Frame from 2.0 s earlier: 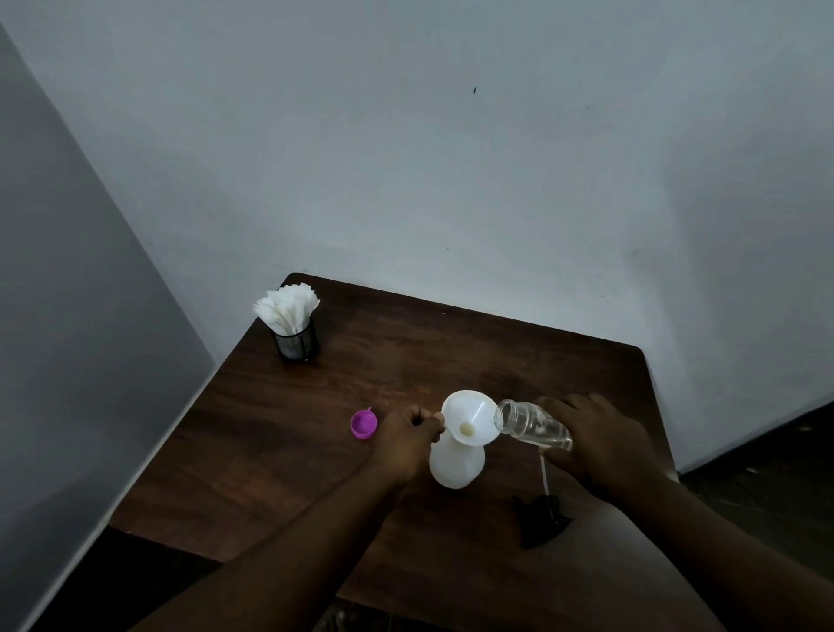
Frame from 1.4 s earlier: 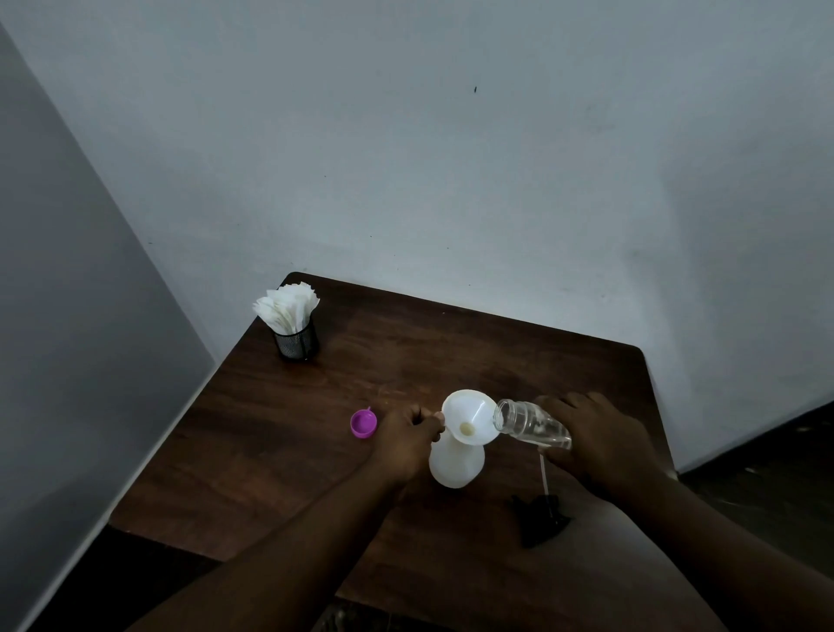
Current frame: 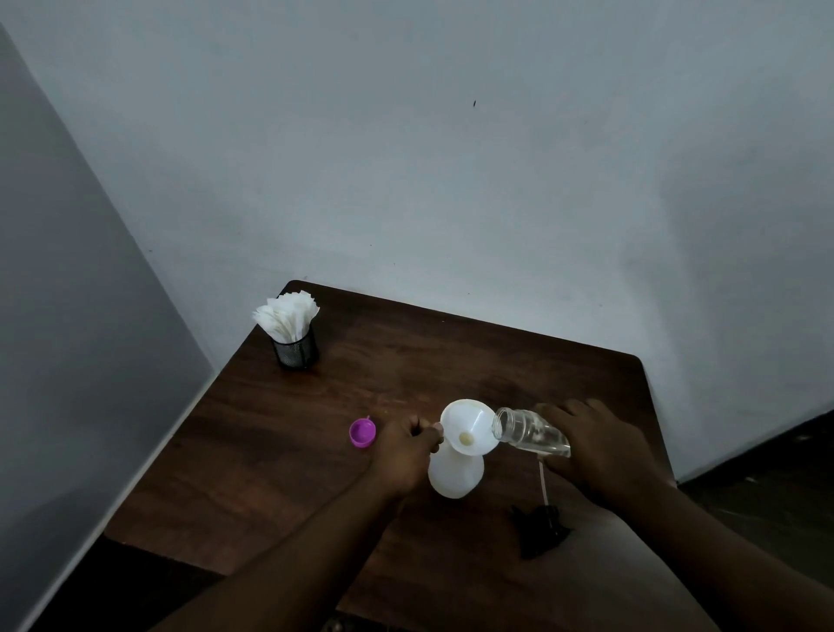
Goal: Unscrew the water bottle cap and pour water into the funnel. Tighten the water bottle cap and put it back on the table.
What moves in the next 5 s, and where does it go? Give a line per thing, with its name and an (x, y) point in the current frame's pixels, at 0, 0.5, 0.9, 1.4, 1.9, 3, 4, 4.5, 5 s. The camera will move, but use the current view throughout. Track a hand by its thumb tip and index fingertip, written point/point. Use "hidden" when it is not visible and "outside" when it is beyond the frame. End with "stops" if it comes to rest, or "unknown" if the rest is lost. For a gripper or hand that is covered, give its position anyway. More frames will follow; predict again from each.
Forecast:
clear plastic water bottle: (545, 437) (539, 434) (544, 453) (533, 460) (538, 449) (559, 457) (560, 460) (562, 459) (566, 457)
purple bottle cap: (362, 431) (362, 431) (362, 431) (414, 396) (482, 349) (573, 394) (579, 401) (578, 402) (583, 396)
left hand: (436, 425)/(438, 440) (437, 423)/(437, 441) (406, 414)/(400, 436) (379, 454)/(380, 434) (498, 362)/(487, 331) (581, 409)/(564, 373) (576, 406)/(569, 373) (557, 380)/(561, 372) (590, 401)/(561, 364)
right hand: (545, 469)/(539, 414) (533, 465)/(537, 415) (527, 459)/(537, 434) (518, 469)/(530, 442) (522, 460)/(535, 427) (533, 450)/(548, 413) (539, 454)/(550, 428) (539, 451)/(552, 419) (540, 450)/(552, 416)

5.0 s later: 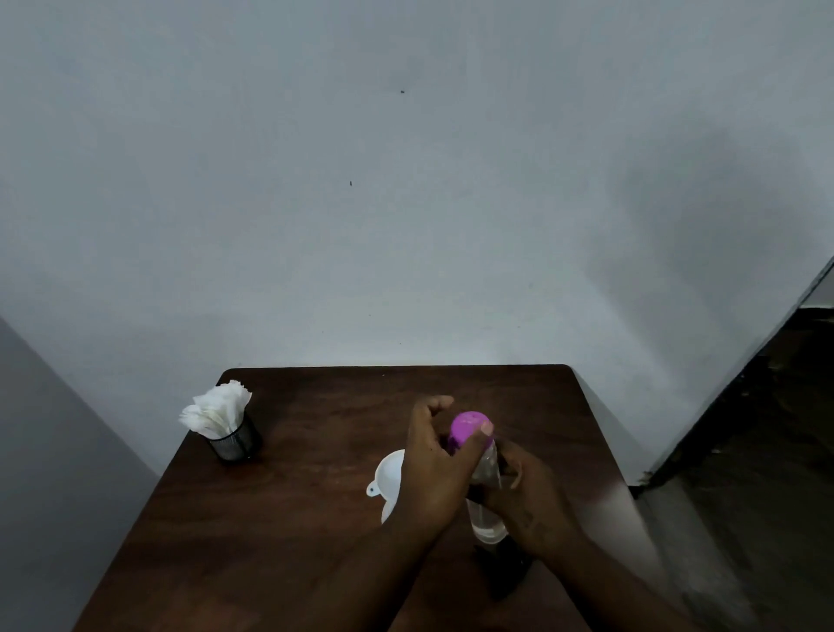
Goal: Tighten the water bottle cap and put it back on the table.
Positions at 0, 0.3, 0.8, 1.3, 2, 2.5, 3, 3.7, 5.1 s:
left hand: (487, 428)/(457, 400) (483, 436)/(472, 407) (482, 437)/(459, 406) (493, 442)/(462, 404) (477, 455)/(460, 414) (486, 452)/(462, 408) (480, 453)/(451, 404) (477, 446)/(461, 412) (484, 442)/(459, 414)

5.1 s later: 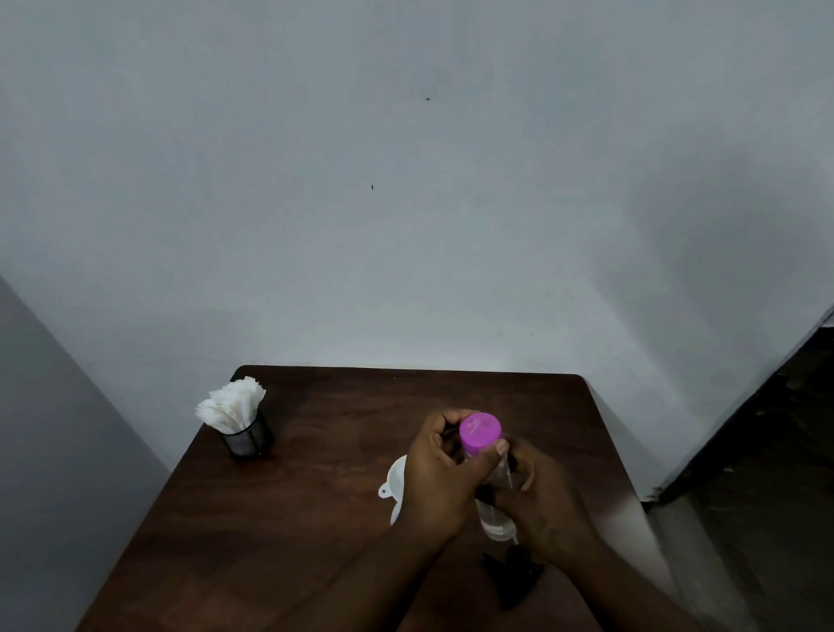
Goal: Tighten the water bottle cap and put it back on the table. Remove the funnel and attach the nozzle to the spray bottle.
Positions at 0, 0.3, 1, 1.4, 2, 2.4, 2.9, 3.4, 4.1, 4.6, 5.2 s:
clear plastic water bottle: (493, 485) (479, 431) (339, 400) (314, 410) stops
purple bottle cap: (480, 431) (473, 389) (333, 361) (307, 378) stops
white plastic funnel: (396, 478) (396, 478) (396, 478) (396, 478) (396, 478) (396, 478) (415, 479) (413, 469) (415, 463) (410, 436) (392, 433)
left hand: (501, 449)/(476, 419) (465, 409)/(456, 372) (311, 376)/(324, 355) (290, 394)/(299, 370) (290, 409)/(288, 382) (342, 473)/(349, 441) (384, 495)/(389, 485) (383, 491)/(388, 474) (388, 481)/(389, 466) (381, 437)/(385, 434) (367, 443)/(366, 434)
right hand: (473, 487)/(478, 447) (464, 442)/(472, 415) (330, 403)/(325, 368) (298, 407)/(298, 379) (318, 417)/(321, 393) (394, 417)/(387, 413) (449, 504)/(438, 474) (441, 491)/(436, 467) (440, 483)/(438, 459) (431, 421)/(430, 413) (407, 427)/(409, 422)

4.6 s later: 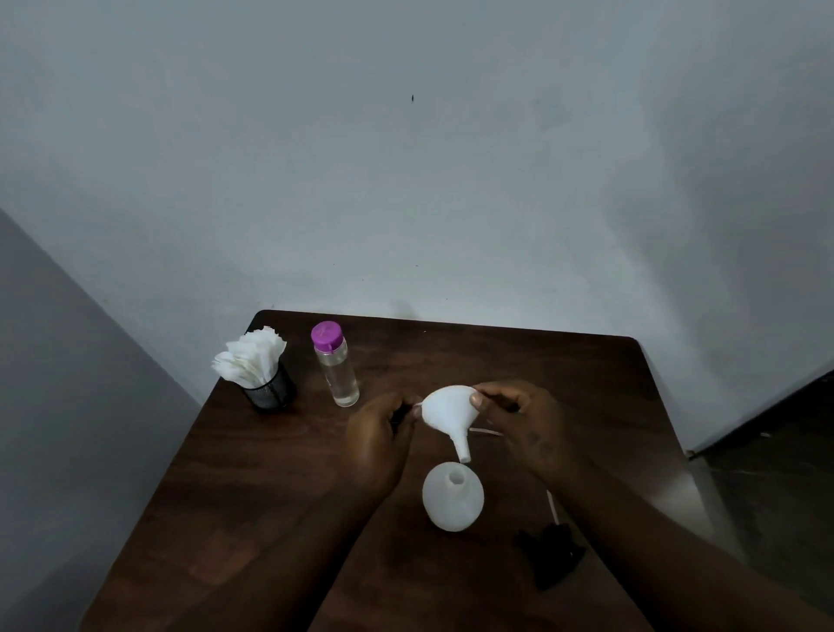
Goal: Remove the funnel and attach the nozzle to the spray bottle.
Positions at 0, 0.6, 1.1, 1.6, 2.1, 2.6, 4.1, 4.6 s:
white plastic funnel: (451, 413) (424, 397) stops
black spray nozzle with tube: (551, 554) (551, 554) (551, 554) (551, 554) (551, 554) (555, 552) (627, 498) (612, 521)
left hand: (417, 411)/(421, 409) (396, 405)/(395, 395) (404, 403)/(404, 394) (402, 408)/(404, 402) (410, 469)/(405, 466) (426, 506)/(420, 509) (458, 433)/(462, 422) (453, 470)/(459, 466)
right hand: (476, 397)/(475, 387) (440, 389)/(442, 384) (436, 388)/(438, 394) (474, 392)/(476, 395) (547, 499)/(555, 484) (550, 538)/(568, 535) (614, 525)/(616, 494) (592, 559)/(599, 529)

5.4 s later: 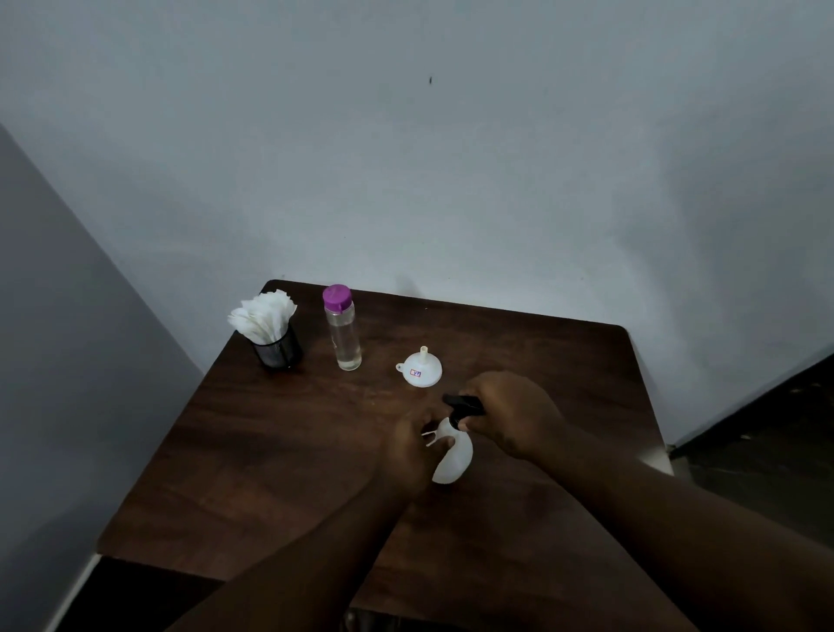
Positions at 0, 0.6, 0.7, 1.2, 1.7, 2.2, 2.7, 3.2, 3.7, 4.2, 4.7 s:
black spray nozzle with tube: (465, 407) (443, 418) (442, 419) (445, 420) (442, 418) (441, 416) (449, 418) (468, 418) stops
left hand: (465, 427)/(445, 422) (454, 439)/(443, 422) (449, 440)/(443, 427) (456, 444)/(432, 425) (449, 439)/(437, 420) (453, 441)/(440, 428) (454, 440)/(450, 425) (459, 431)/(447, 408) stops
right hand: (457, 422)/(463, 401) (448, 421)/(445, 401) (451, 419)/(440, 403) (449, 426)/(431, 404) (446, 426)/(435, 409) (444, 432)/(440, 408) (445, 431)/(442, 407) (467, 433)/(468, 414) (470, 417)/(462, 404) stops

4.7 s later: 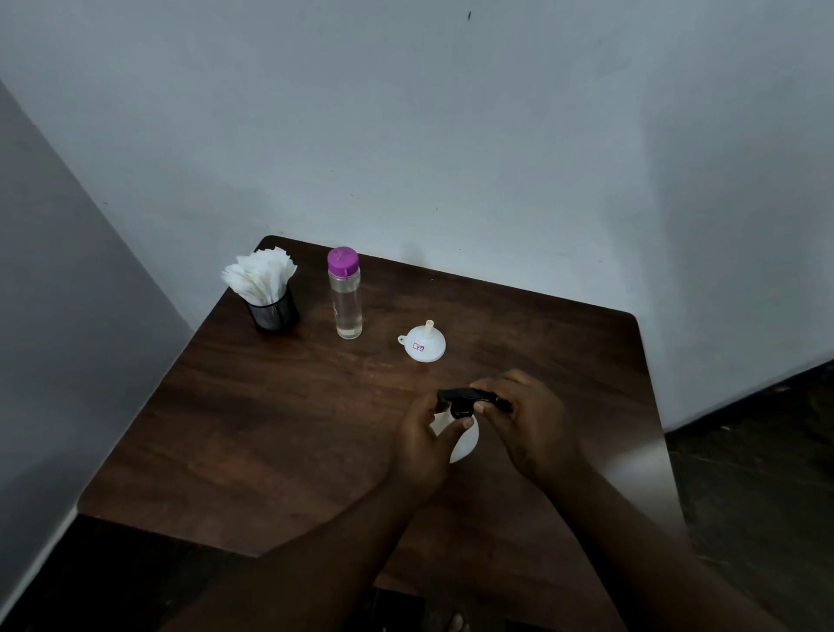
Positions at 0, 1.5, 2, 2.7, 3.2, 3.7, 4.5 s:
right hand: (481, 403)/(472, 387) (483, 402)/(473, 386) (464, 451)/(474, 414) (452, 435)/(454, 415) (451, 434)/(457, 412) (452, 437)/(457, 418) (455, 438)/(458, 419)

